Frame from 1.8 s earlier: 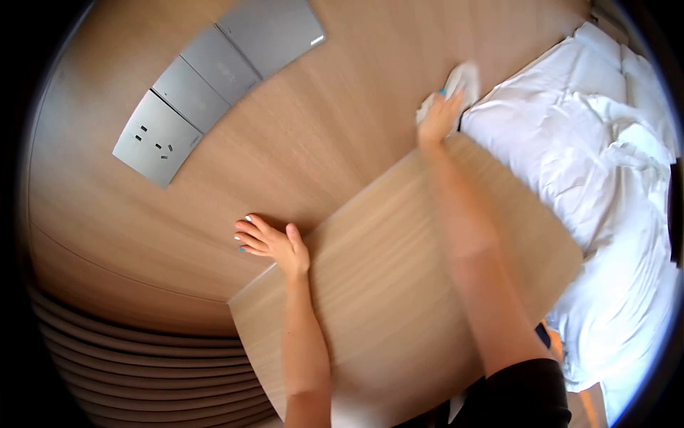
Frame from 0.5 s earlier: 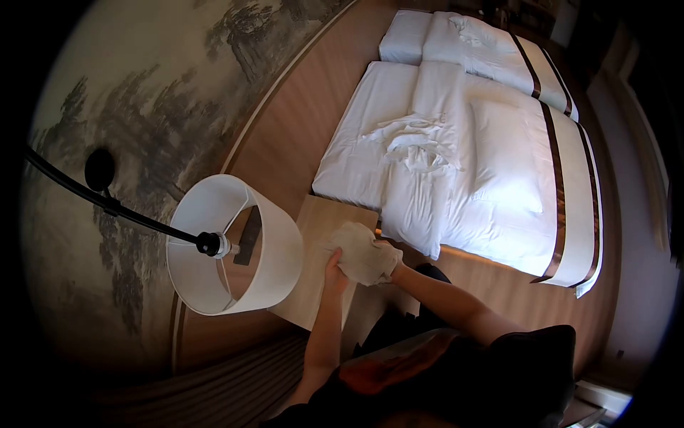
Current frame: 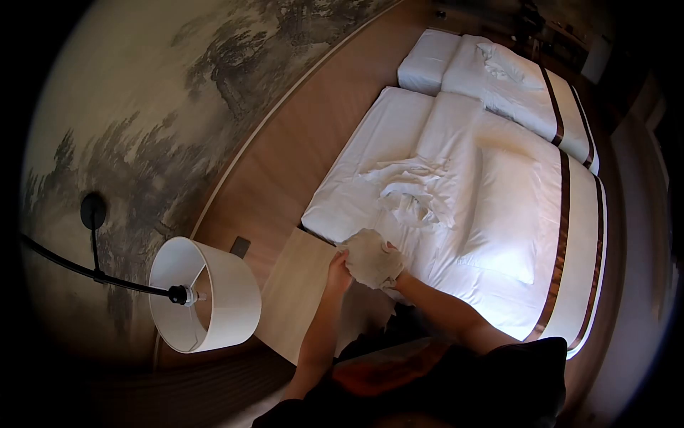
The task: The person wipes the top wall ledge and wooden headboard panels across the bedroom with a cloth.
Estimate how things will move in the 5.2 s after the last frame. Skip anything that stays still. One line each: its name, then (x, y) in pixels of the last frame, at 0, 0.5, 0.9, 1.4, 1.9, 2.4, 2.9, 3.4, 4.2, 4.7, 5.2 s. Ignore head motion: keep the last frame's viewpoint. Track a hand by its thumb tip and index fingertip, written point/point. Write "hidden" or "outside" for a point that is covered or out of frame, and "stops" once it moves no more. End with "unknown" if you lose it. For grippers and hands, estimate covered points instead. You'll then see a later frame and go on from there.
white cleaning cloth: (371, 258) (303, 192) (194, 191) (199, 206) (204, 202) (251, 134) (268, 111) (238, 143) (227, 170) (260, 126) (258, 124)
left hand: (346, 250)/(353, 240) (269, 218)/(268, 217) (241, 217)/(236, 218) (241, 229)/(238, 228) (224, 218)/(224, 217) (242, 162)/(237, 151) (230, 184)/(227, 171) (228, 186)/(215, 168) (227, 182)/(211, 170) (244, 153)/(239, 140) (252, 136)/(241, 134)
right hand: (387, 242)/(364, 243) (310, 177)/(296, 182) (195, 197)/(188, 190) (199, 219)/(189, 211) (206, 215)/(195, 217) (253, 139)/(240, 142) (276, 114)/(260, 119) (246, 152)/(230, 162) (228, 174)/(216, 179) (269, 118)/(256, 123) (266, 116)/(259, 118)

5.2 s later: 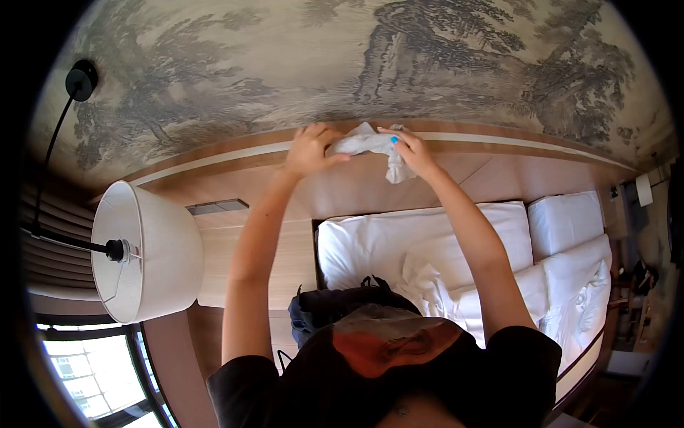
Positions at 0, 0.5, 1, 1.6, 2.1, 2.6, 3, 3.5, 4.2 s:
white cleaning cloth: (373, 146) (324, 210) (287, 238) (293, 210) (309, 209) (281, 152) (277, 149) (397, 135) (455, 136)
left hand: (346, 156)/(338, 134) (321, 183)/(326, 172) (273, 196)/(278, 180) (267, 198)/(276, 197) (283, 206)/(278, 195) (265, 138)/(261, 121) (290, 161)/(300, 137) (414, 150)/(422, 128) (471, 146)/(478, 130)
right hand: (394, 144)/(385, 134) (350, 197)/(342, 178) (280, 225)/(284, 216) (324, 204)/(324, 196) (340, 197)/(340, 185) (301, 132)/(320, 121) (312, 140)/(308, 126) (433, 137)/(439, 122) (483, 134)/(482, 127)

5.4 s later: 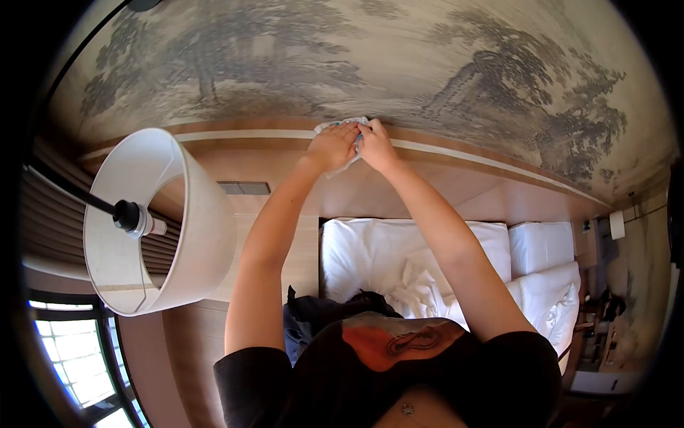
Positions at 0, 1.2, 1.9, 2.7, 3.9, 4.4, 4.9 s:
white cleaning cloth: (342, 142) (402, 142) (509, 165) (518, 168) (517, 166) (545, 177) (554, 181)
left hand: (352, 146)/(356, 128) (416, 162)/(424, 142) (519, 179)/(523, 167) (500, 169)/(505, 166) (507, 169)/(508, 161) (514, 185)/(523, 167) (517, 183)/(524, 166)
right hand: (361, 138)/(359, 127) (431, 144)/(433, 140) (525, 169)/(527, 169) (517, 154)/(524, 162) (502, 157)/(515, 159) (539, 165)/(547, 171) (548, 170)/(553, 174)

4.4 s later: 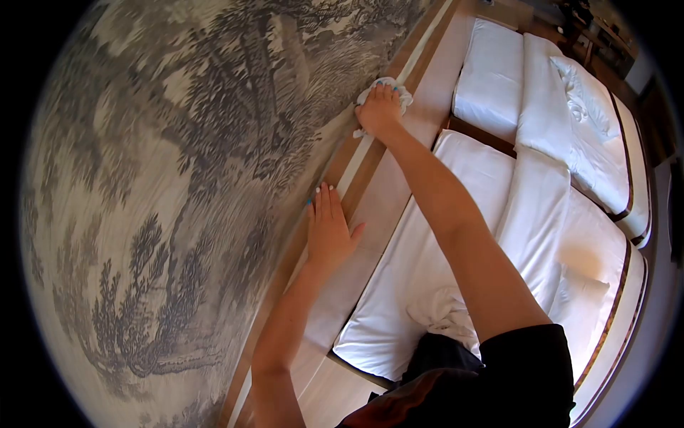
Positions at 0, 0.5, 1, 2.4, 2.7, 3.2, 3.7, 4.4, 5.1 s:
white cleaning cloth: (385, 101) (402, 72) (362, 169) (418, 44) (423, 41) (397, 99) (378, 146) (412, 62) (420, 52)
left hand: (357, 222)/(332, 189) (356, 215)/(331, 186) (357, 219)/(315, 185) (369, 189)/(363, 151) (371, 186)/(372, 147) (371, 186)/(356, 136) (372, 187)/(352, 137) (369, 187)/(363, 143) (368, 186)/(363, 142)
right hand: (358, 107)/(376, 87) (379, 79)/(390, 67) (345, 194)/(344, 163) (401, 40)/(413, 30) (405, 39)/(415, 31) (380, 112)/(379, 95) (361, 166)/(354, 140) (394, 62)/(400, 50) (403, 51)/(408, 43)

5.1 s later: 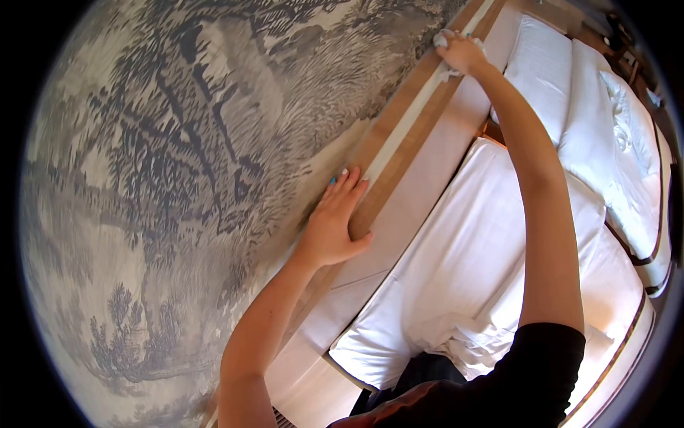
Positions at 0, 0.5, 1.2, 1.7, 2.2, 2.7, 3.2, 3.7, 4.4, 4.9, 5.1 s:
white cleaning cloth: (458, 51) (391, 258) outside (314, 426) (348, 415) (373, 412) (382, 408) outside outside (425, 420) outside
left hand: (367, 233)/(365, 179) (366, 256)/(350, 221) (303, 422)/(309, 416) (286, 409)/(288, 406) (306, 400)/(314, 396) (354, 407)/(365, 399) (343, 393)/(362, 381) outside/(394, 422) outside (410, 409)/(410, 399) outside/(427, 422)
right hand: (438, 48)/(445, 38) (410, 258)/(384, 244) outside outside outside/(376, 414) (402, 407)/(390, 402) (419, 423)/(418, 409) outside/(408, 426) outside/(422, 418) (440, 426)/(432, 412) outside/(424, 420)

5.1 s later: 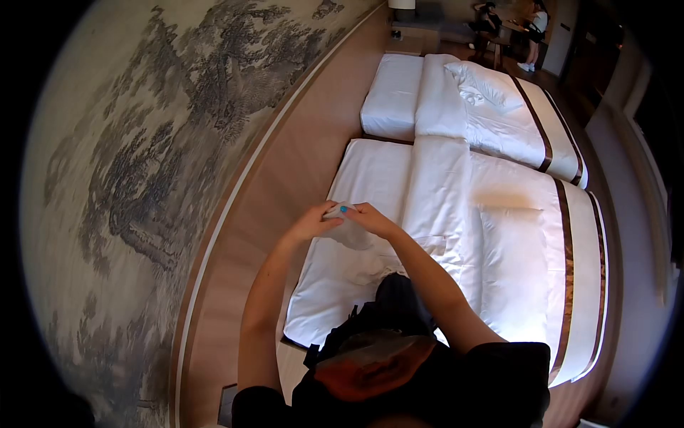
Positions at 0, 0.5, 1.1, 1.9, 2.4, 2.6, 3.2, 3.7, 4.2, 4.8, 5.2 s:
white cleaning cloth: (347, 226) (349, 222) (351, 150) (321, 96) (333, 95) (341, 113) (321, 92) (314, 124) (341, 135) (332, 128) (300, 165)
left hand: (341, 218)/(339, 211) (338, 209)/(335, 206) (300, 120)/(300, 112) (309, 92)/(310, 82) (309, 91)/(311, 82) (310, 91)/(311, 82) (309, 90)/(308, 83) (312, 104)/(319, 99) (319, 120)/(320, 112) (321, 119)/(326, 109) (320, 124)/(326, 119)
right hand: (344, 209)/(339, 218) (357, 203)/(353, 213) (358, 147)/(351, 151) (308, 101)/(313, 91) (324, 93)/(330, 87) (333, 109)/(339, 106) (310, 97)/(314, 84) (305, 128)/(308, 115) (335, 133)/(339, 129) (321, 128)/(329, 120) (289, 167)/(293, 153)

